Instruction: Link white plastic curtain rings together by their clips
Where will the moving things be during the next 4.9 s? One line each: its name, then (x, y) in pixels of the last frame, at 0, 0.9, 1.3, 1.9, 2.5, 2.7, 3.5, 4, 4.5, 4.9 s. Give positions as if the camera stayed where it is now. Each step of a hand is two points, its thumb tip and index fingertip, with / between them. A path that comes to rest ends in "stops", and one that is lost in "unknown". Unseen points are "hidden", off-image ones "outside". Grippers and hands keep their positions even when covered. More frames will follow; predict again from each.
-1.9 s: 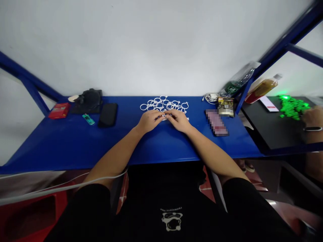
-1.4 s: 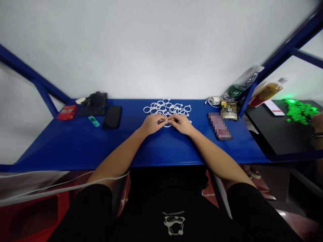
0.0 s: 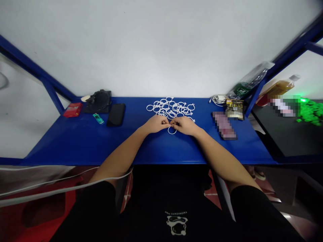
white plastic curtain ring: (172, 130) (172, 123) (172, 124) (172, 125) (173, 127) (173, 126) (167, 132) stops
white plastic curtain ring: hidden hidden hidden hidden hidden hidden (189, 120) (182, 120) (173, 120) (173, 118)
left hand: (169, 126)/(168, 127) (170, 121)/(170, 122) (170, 122)/(170, 124) (170, 122)/(169, 125) (173, 122)/(173, 125) (173, 122)/(174, 125) (168, 129)/(168, 128) (171, 127)/(171, 125) (172, 120)/(172, 118) (170, 117)/(172, 117)
right hand: (173, 126)/(170, 126) (172, 121)/(171, 121) (172, 121)/(172, 122) (172, 122)/(171, 122) (172, 122)/(174, 121) (173, 122)/(175, 120) (187, 118)/(187, 115) (183, 117)/(181, 117) (173, 119)/(172, 121) (172, 119)/(170, 120)

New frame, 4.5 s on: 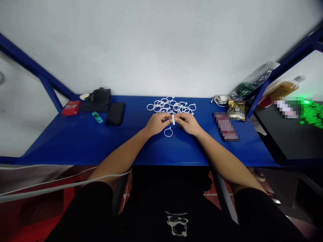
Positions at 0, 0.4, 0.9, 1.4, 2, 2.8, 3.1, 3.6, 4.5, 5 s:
white plastic curtain ring: (173, 120) (173, 118) (171, 115) (170, 130) stops
white plastic curtain ring: hidden hidden hidden (187, 121) (185, 120) (175, 117) (175, 118) (172, 128) (170, 131) (170, 131)
left hand: (172, 120)/(172, 118) (171, 117)/(172, 116) (171, 117)/(170, 118) (166, 121)/(165, 117) (169, 118)/(170, 116) (172, 121)/(173, 122) (172, 121)/(172, 123) (169, 118)/(170, 120) (174, 126)/(174, 123) (172, 120)/(173, 120)
right hand: (173, 118)/(172, 120) (172, 119)/(170, 120) (174, 117)/(172, 119) (189, 119)/(187, 117) (190, 121)/(190, 122) (174, 122)/(177, 126) (173, 123)/(177, 126) (177, 127)/(176, 126) (181, 119)/(180, 119) (174, 121)/(174, 121)

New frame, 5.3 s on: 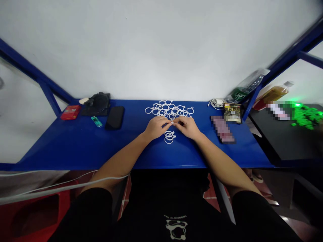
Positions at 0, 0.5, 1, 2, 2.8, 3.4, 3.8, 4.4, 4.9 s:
white plastic curtain ring: (173, 121) (172, 121) (172, 131) (178, 134) (177, 135) (177, 135) (177, 135) (177, 135) hidden
white plastic curtain ring: hidden hidden (190, 111) (191, 112) (173, 116) (172, 119) (171, 122) (170, 122) (176, 133)
left hand: (171, 124)/(171, 124) (171, 124)/(171, 125) (168, 129)/(170, 130) (178, 140)/(180, 134) (166, 115)/(170, 113) (171, 122)/(171, 117) (171, 122)/(170, 121) (170, 121)/(169, 121) (177, 136)/(178, 133)
right hand: (173, 124)/(172, 124) (172, 125)/(173, 126) (196, 110)/(192, 106) (195, 114)/(192, 108) (177, 120)/(175, 119) (173, 121)/(173, 121) (174, 122)/(171, 123) (174, 121)/(171, 123) (188, 110)/(186, 106)

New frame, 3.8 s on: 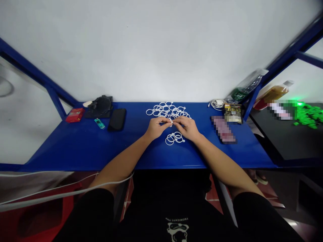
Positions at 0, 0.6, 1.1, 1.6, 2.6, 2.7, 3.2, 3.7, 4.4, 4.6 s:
white plastic curtain ring: (172, 122) (171, 123) (177, 133) hidden hidden hidden hidden hidden hidden hidden
white plastic curtain ring: hidden hidden hidden (186, 114) (187, 105) (182, 107) (171, 120) (171, 122) (177, 134) (176, 134)
left hand: (172, 123)/(171, 122) (171, 121)/(170, 122) (178, 136)/(179, 133) (178, 137)/(179, 132) (173, 128)/(174, 127) (173, 126)/(174, 124) (172, 122)/(171, 123) (171, 123)/(171, 126) (173, 133)/(172, 134) (174, 136)/(172, 136)
right hand: (174, 123)/(171, 124) (174, 122)/(172, 123) (188, 111)/(186, 106) (187, 111)/(188, 109) (191, 108)/(190, 108) (187, 110)/(186, 109) (174, 122)/(172, 122) (174, 124)/(172, 125) (193, 118)/(190, 115) (190, 121)/(189, 118)

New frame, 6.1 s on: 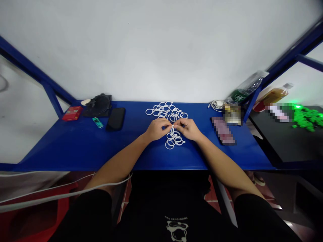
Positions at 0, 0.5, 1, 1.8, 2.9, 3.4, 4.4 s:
white plastic curtain ring: hidden (183, 116) (186, 121) (173, 126) (174, 132) hidden hidden
left hand: (172, 126)/(171, 128) (173, 133)/(174, 134) (174, 132)/(176, 129) (172, 124)/(172, 124) (171, 129)/(170, 131) (177, 140)/(179, 135) (169, 123)/(170, 118)
right hand: (172, 127)/(174, 128) (188, 119)/(183, 115) (185, 123)/(184, 123) (174, 124)/(172, 123) (177, 126)/(177, 119) (182, 117)/(178, 111) (184, 115)/(181, 114)

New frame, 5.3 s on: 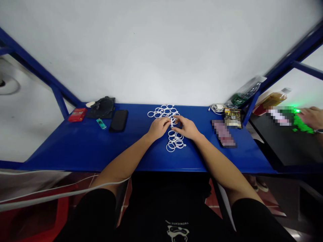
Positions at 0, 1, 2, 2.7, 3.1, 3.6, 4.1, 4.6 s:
white plastic curtain ring: (173, 122) (184, 118) (174, 126) (178, 133) hidden hidden hidden hidden
white plastic curtain ring: hidden hidden hidden hidden (163, 120) (173, 124) (174, 125) (175, 127)
left hand: (169, 122)/(171, 123) (163, 118)/(164, 112) (172, 124)/(173, 124) (166, 123)/(165, 121) (165, 120)/(164, 121) (174, 127)/(175, 121) stops
right hand: (172, 129)/(172, 117) (185, 116)/(187, 116) (173, 125)/(174, 124) (175, 131)/(175, 130) (170, 138)/(167, 133) (174, 123)/(173, 122) (176, 123)/(174, 124) (176, 124)/(177, 126)

